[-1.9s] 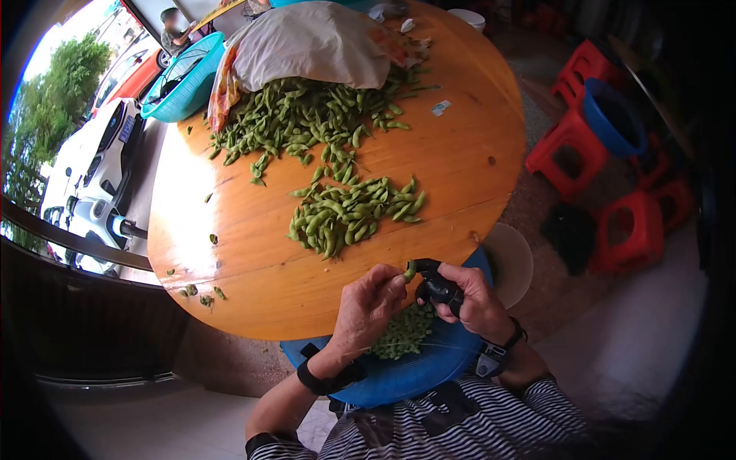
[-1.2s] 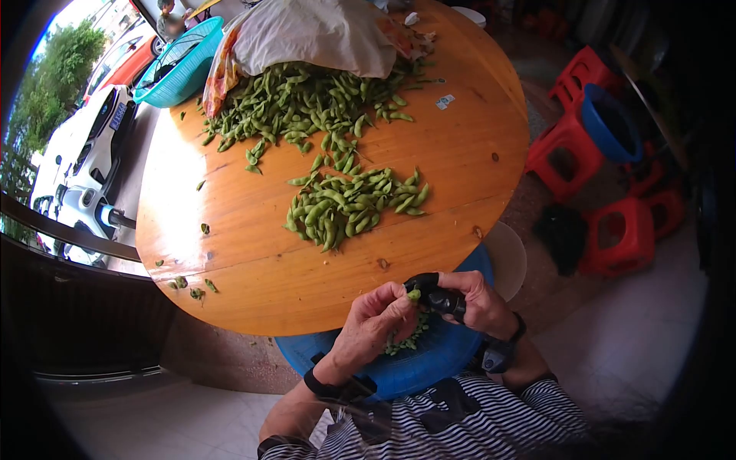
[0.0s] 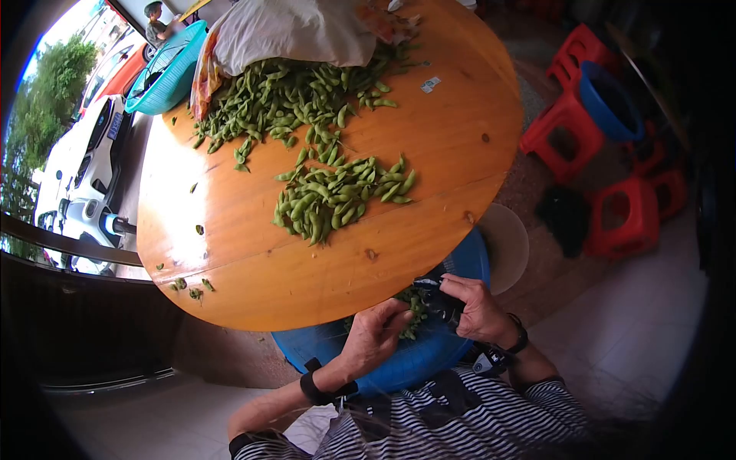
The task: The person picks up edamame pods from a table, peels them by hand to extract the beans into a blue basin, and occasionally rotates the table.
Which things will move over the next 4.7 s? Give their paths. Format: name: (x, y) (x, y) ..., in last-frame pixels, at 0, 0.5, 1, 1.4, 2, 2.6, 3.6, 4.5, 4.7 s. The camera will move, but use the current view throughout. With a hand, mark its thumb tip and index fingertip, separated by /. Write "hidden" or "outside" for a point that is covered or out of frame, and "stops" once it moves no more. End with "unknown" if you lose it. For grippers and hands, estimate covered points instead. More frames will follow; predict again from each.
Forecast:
green edamame pod: hidden hidden hidden (396, 261) (398, 281) (401, 274) (392, 284) (419, 305) (423, 302)
left hand: (407, 318)/(405, 315) (437, 220)/(438, 200) (388, 205)/(382, 198) (391, 274)/(385, 270) (395, 290)/(384, 285) (402, 281)/(394, 269) (393, 284)/(403, 270) (417, 306)/(433, 310) (420, 306)/(441, 294)
right hand: (452, 310)/(439, 294) (547, 228)/(549, 217) (505, 259)/(488, 227) (440, 287)/(413, 282) (432, 285)/(401, 276) (433, 302)/(412, 278) (415, 313)/(406, 289) (448, 328)/(433, 304) (444, 330)/(437, 310)

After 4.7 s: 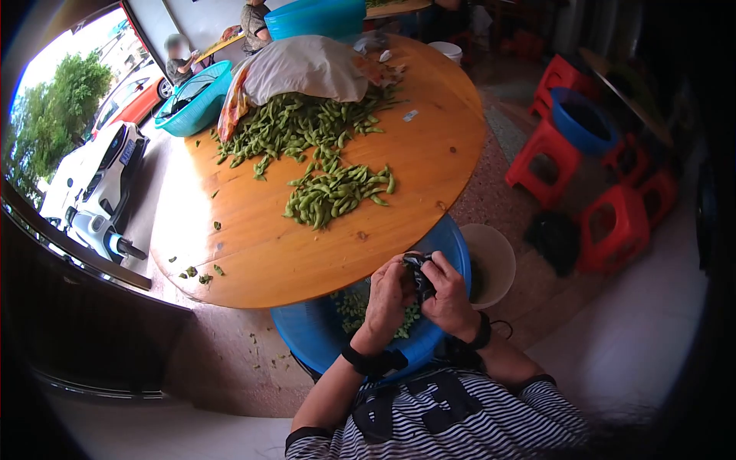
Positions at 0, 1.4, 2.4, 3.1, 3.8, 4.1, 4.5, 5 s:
round wooden tabletop: (324, 164) (324, 164) (324, 164) (324, 164) (308, 170) stops
green edamame pod: (406, 263) (473, 242) (426, 274) hidden hidden hidden hidden hidden
left hand: (403, 266)/(421, 257) (405, 264)/(409, 253) (425, 279)/(431, 277) (392, 322)/(389, 308) (274, 285)/(278, 276) stops
right hand: (428, 290)/(417, 266) (489, 260)/(479, 252) (446, 278)/(436, 261) (517, 240)/(518, 234) (478, 183)/(470, 183) (478, 185)/(470, 184) stops

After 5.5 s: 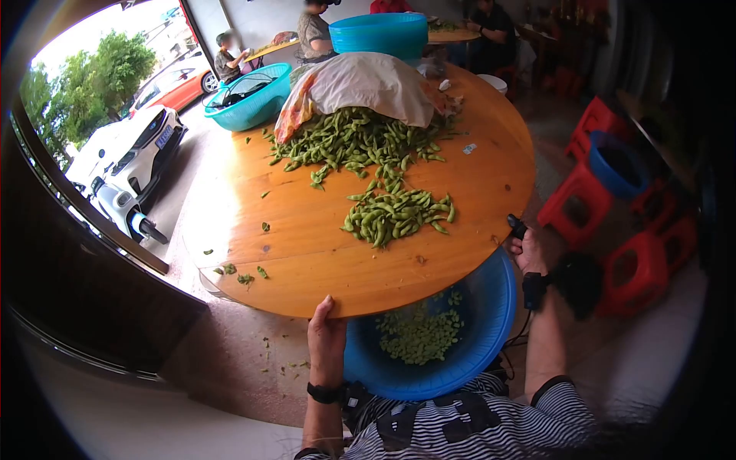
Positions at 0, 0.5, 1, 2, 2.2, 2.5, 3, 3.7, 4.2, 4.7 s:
green edamame pod: hidden hidden hidden hidden hidden (373, 230) (408, 236) (425, 257) (432, 272) (428, 280)
left hand: (327, 300)/(328, 288) (329, 300)/(328, 286) (328, 301)/(326, 290) (383, 333)/(392, 325) (368, 236)/(370, 229) (371, 225)/(366, 216) (398, 242)/(401, 241) (412, 266)/(412, 264) (429, 274)/(425, 268) (422, 280)/(433, 268)
right hand: (521, 223)/(511, 222) (523, 226)/(520, 226) (526, 227)/(523, 227) (531, 231)/(525, 230) (535, 234)/(525, 227) (543, 237)/(535, 225) (452, 257)/(425, 243) (457, 268)/(429, 266) (457, 291)/(436, 279) (459, 299)/(443, 281)

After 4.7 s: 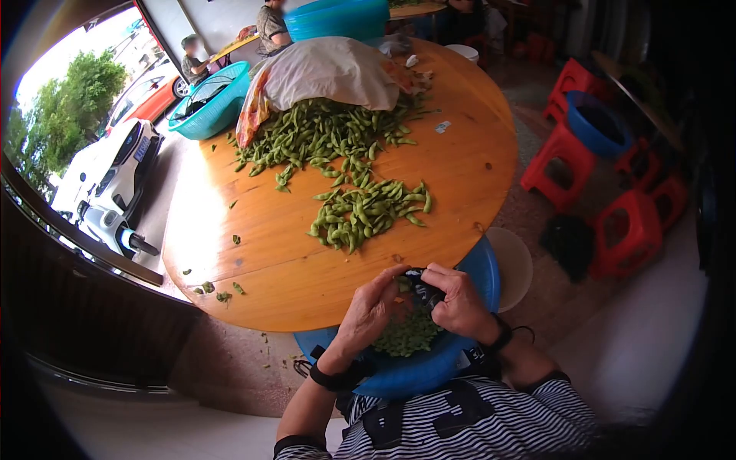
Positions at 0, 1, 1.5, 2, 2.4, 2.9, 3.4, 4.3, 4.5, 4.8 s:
green edamame pod: (404, 285) (415, 282) (521, 253) hidden hidden hidden hidden hidden hidden hidden
green edamame pod: hidden hidden hidden (424, 226) (418, 277) (425, 291) hidden hidden hidden hidden
left hand: (396, 287)/(409, 271) (411, 282)/(424, 279) (434, 295)/(439, 290) (418, 235)/(418, 225) (416, 287)/(413, 285) (416, 293)/(411, 287) (401, 323)/(408, 313) (441, 315)/(436, 268) (374, 317)/(353, 275) (294, 238)/(288, 229)
right hand: (439, 304)/(420, 286) (450, 304)/(432, 287) (545, 272)/(535, 259) (513, 279)/(495, 257) (451, 297)/(428, 291) (453, 299)/(430, 291) (481, 311)/(463, 293) (564, 251)/(566, 228) (571, 257)/(574, 236) (555, 253)/(554, 227)

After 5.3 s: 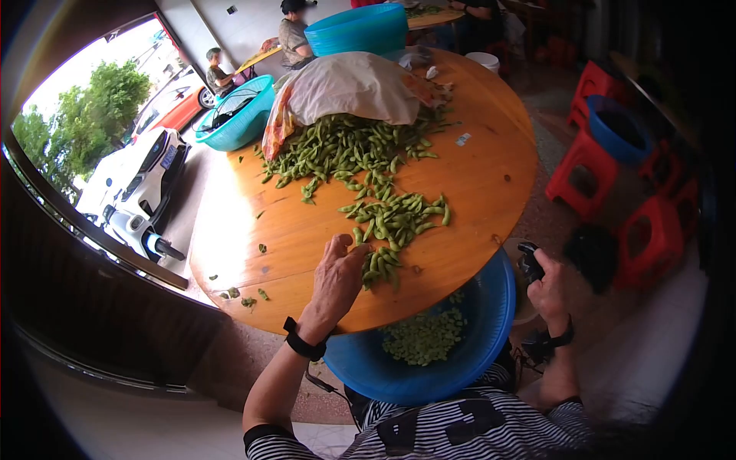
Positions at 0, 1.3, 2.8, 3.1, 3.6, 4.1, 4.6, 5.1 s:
green edamame pod: hidden (434, 303) (442, 310) (536, 250) hidden hidden hidden hidden
green edamame pod: hidden (394, 276) (394, 276) (394, 276) (413, 275) (437, 294) (442, 300) (443, 301)
left hand: (361, 259)/(369, 247) (437, 313)/(432, 309) (432, 321)/(442, 305) (413, 309)/(411, 299) (405, 289)/(402, 284) (426, 309)/(425, 306) (431, 312)/(429, 310) (433, 313)/(431, 312)
right hand: (537, 279)/(527, 258) (464, 323)/(437, 308) (477, 328)/(466, 312) (549, 285)/(544, 258) (492, 310)/(466, 288) (470, 316)/(441, 303) (471, 318)/(442, 306) (474, 313)/(445, 311)

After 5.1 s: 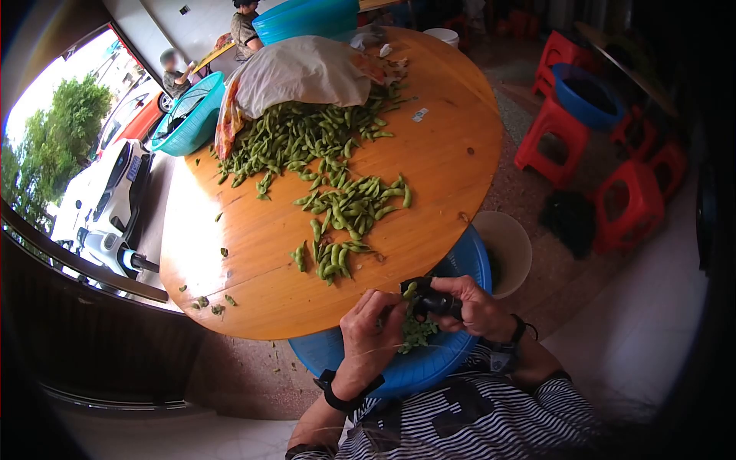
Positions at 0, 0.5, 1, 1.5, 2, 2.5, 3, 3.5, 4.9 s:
green edamame pod: (409, 291) (418, 314) (408, 304) (407, 304) (397, 303) (405, 306) (406, 309) hidden hidden
left hand: (400, 305)/(398, 304) (409, 323)/(404, 320) (416, 309)/(400, 299) (403, 316)/(404, 295) (399, 305)/(411, 285) (399, 308)/(412, 299) (405, 305)/(414, 298) (351, 264)/(354, 252) (406, 309)/(405, 309)
right hand: (446, 300)/(414, 300) (446, 310)/(419, 309) (445, 323)/(421, 306) (443, 327)/(428, 309) (428, 330)/(416, 301) (449, 310)/(417, 313) (446, 316)/(421, 315) (542, 263)/(532, 235) (448, 303)/(419, 300)

